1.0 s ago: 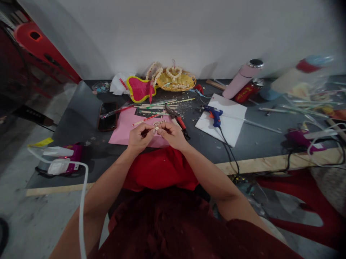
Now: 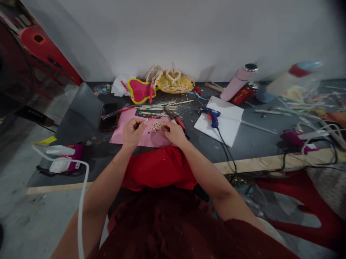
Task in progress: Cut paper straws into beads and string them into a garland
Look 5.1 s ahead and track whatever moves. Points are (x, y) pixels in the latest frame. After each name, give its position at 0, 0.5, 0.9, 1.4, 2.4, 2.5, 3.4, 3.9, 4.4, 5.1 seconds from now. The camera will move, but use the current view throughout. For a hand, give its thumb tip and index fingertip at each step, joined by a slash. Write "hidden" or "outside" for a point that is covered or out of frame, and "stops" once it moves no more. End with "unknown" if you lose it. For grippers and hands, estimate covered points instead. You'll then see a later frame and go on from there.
shears with red and black handles: (176, 119) (174, 117) (174, 116) (171, 112) (157, 122) stops
right hand: (163, 128)/(161, 128) (174, 123)/(177, 122) (177, 121)/(177, 122) (171, 122)/(171, 117) (167, 135)/(158, 124) (167, 135)/(158, 124) (164, 135)/(161, 115) stops

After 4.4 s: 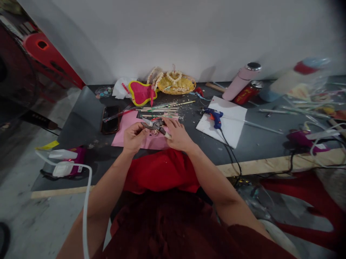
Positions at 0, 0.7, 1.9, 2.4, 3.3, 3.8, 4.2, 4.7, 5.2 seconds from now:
shears with red and black handles: (160, 127) (160, 128) (160, 127) (160, 127) (160, 128) (160, 127) (165, 120) (174, 118) (183, 122)
short pale paper straw piece: (148, 129) (147, 128) (145, 126) (146, 127) (146, 127) (145, 126) (133, 117) (155, 131) (161, 134)
left hand: (150, 129)/(150, 128) (149, 128)/(148, 130) (148, 127)/(147, 131) (148, 127)/(148, 129) (148, 127)/(150, 130) (147, 126)/(149, 129) (136, 119)/(138, 121) (156, 131)/(157, 130) (159, 136)/(161, 135)
right hand: (167, 137)/(162, 117) (166, 136)/(161, 118) (167, 135)/(162, 121) (168, 136)/(162, 119) (169, 136)/(162, 120) (167, 135)/(163, 120) (168, 129)/(172, 113) (174, 121)/(175, 118) (161, 132)/(164, 140)

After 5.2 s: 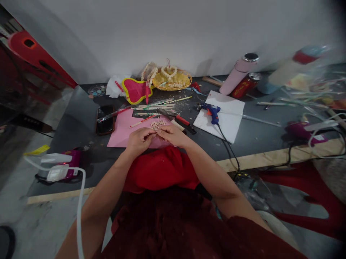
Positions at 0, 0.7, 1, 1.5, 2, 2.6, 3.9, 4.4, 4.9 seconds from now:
right hand: (156, 131)/(159, 139) (161, 127)/(156, 125) (157, 130)/(155, 130) (156, 130)/(156, 131) (156, 131)/(153, 130) (157, 131)/(152, 131) (157, 131)/(156, 131) stops

